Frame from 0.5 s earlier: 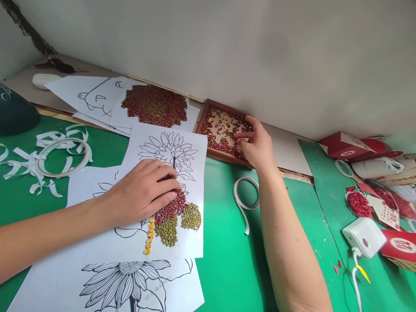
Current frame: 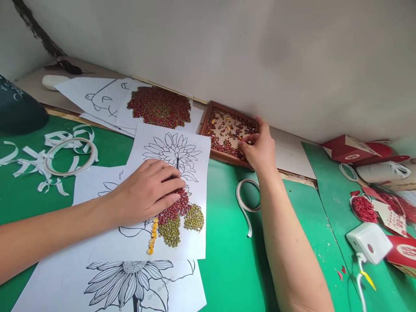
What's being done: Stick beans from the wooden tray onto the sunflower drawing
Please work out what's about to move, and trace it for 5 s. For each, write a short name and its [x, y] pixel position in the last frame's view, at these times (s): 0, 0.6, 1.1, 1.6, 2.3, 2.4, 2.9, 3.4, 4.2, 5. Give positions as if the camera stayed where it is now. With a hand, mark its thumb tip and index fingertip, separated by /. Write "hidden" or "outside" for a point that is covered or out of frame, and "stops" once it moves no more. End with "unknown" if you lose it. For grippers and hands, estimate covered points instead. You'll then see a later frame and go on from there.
small red bean: [240, 142] [196, 173] [183, 186] [183, 185] hidden hidden hidden hidden hidden hidden
left hand: [177, 192]/[183, 190] [176, 190]/[182, 189] [175, 189]/[180, 191] [174, 189]/[181, 191] [176, 191]/[191, 180] [177, 192]/[190, 178] [177, 193]/[191, 183] [177, 194]/[190, 185] [176, 194]/[183, 193] [176, 198]/[192, 182]
right hand: [241, 140]/[255, 117] [203, 165]/[193, 129] [191, 184]/[168, 151] [188, 183]/[170, 162] [246, 130]/[254, 111] [252, 134]/[260, 118] [263, 136]/[271, 120] [255, 140]/[265, 122] [233, 142]/[234, 123] [243, 127]/[251, 103]

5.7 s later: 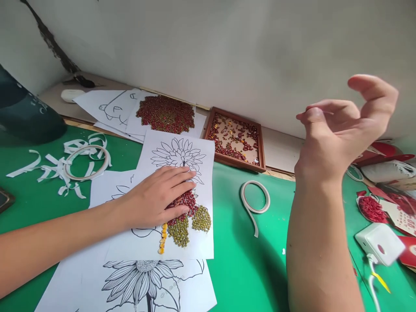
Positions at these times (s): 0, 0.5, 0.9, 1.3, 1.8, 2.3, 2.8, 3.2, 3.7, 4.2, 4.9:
small red bean: [299, 116] [240, 176] hidden hidden hidden hidden hidden hidden hidden hidden hidden
left hand: [186, 204]/[196, 187] [188, 243]/[210, 210] [190, 236]/[205, 198] [189, 234]/[206, 197] [185, 202]/[195, 187] [187, 205]/[198, 191] [190, 207]/[198, 194] [191, 210]/[200, 189] [190, 210]/[201, 187] [190, 210]/[200, 188] [190, 209]/[200, 184]
right hand: [314, 106]/[342, 81] [247, 177]/[245, 167] [222, 187]/[212, 186] [220, 189]/[209, 188] [209, 190]/[203, 177] [207, 189]/[207, 169] [206, 192]/[202, 173] [207, 192]/[200, 176] [207, 192]/[199, 177] [205, 194]/[196, 179] [205, 193]/[198, 175]

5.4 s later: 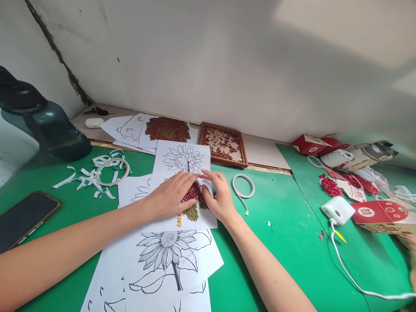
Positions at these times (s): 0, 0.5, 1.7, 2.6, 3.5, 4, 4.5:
right hand: [205, 186]/[199, 172] [205, 187]/[199, 172] [206, 187]/[197, 174] [206, 187]/[198, 173] [238, 158]/[275, 137] [238, 143]/[264, 120] unknown

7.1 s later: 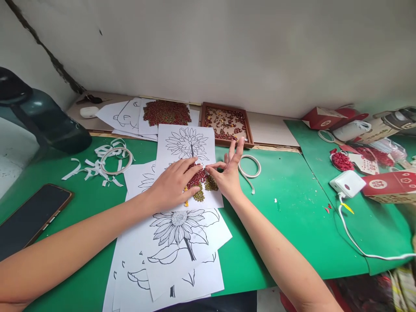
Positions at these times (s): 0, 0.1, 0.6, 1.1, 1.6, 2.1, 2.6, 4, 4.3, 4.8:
left hand: [197, 185]/[203, 168] [196, 183]/[202, 171] [195, 182]/[200, 175] [195, 182]/[199, 176] [195, 182]/[200, 175] [194, 182]/[201, 174] [195, 182]/[203, 172] [199, 190]/[205, 178] [199, 189]/[204, 177] [198, 188]/[205, 172]
right hand: [206, 165]/[242, 137] [206, 165]/[242, 137] [206, 166]/[240, 137] [206, 166]/[239, 137] [209, 165]/[242, 137] [208, 164]/[242, 137] [209, 164]/[242, 137] [209, 164]/[239, 137] [207, 167]/[237, 138] [211, 164]/[231, 136]

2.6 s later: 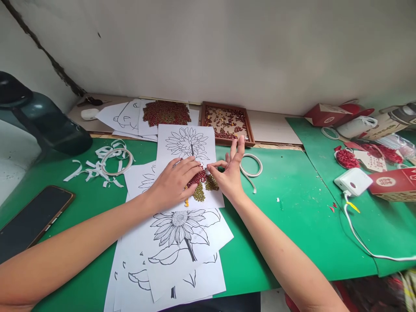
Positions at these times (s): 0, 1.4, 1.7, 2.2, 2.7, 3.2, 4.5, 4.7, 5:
left hand: [195, 182]/[203, 172] [199, 190]/[205, 178] [199, 189]/[205, 177] [199, 188]/[205, 171] [199, 188]/[205, 170] [199, 187]/[205, 167] [201, 189]/[202, 160] [190, 169]/[188, 144] [181, 156]/[182, 140]
right hand: [209, 164]/[242, 136] [209, 164]/[239, 136] [207, 166]/[237, 137] [211, 164]/[231, 135] [214, 166]/[236, 136] [215, 165]/[229, 135] [212, 168]/[229, 141] [211, 168]/[225, 144] [187, 190]/[187, 161]

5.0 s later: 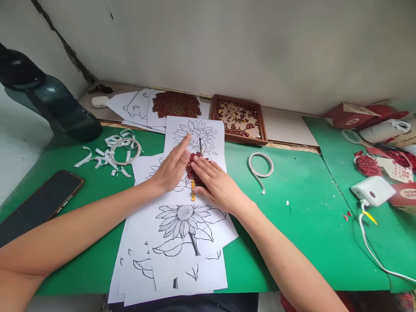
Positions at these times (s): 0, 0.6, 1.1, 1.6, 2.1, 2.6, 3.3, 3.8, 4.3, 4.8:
white double-sided tape roll: [125, 151] [125, 151] [125, 151] [125, 151] [125, 151] [125, 151] [122, 150] [73, 119] outside outside
left hand: [190, 150]/[192, 133] [189, 148]/[192, 136] [163, 134]/[186, 130] [197, 163]/[204, 157] [194, 157]/[198, 156] [173, 139]/[180, 140] [141, 154]/[136, 153] [52, 97]/[56, 119] outside outside
right hand: [194, 185]/[196, 155] [188, 194]/[190, 158] [200, 180]/[207, 148] [233, 154]/[256, 132] [226, 157]/[243, 135] [228, 159]/[243, 134] [229, 157]/[238, 136] [234, 157]/[243, 136] outside outside

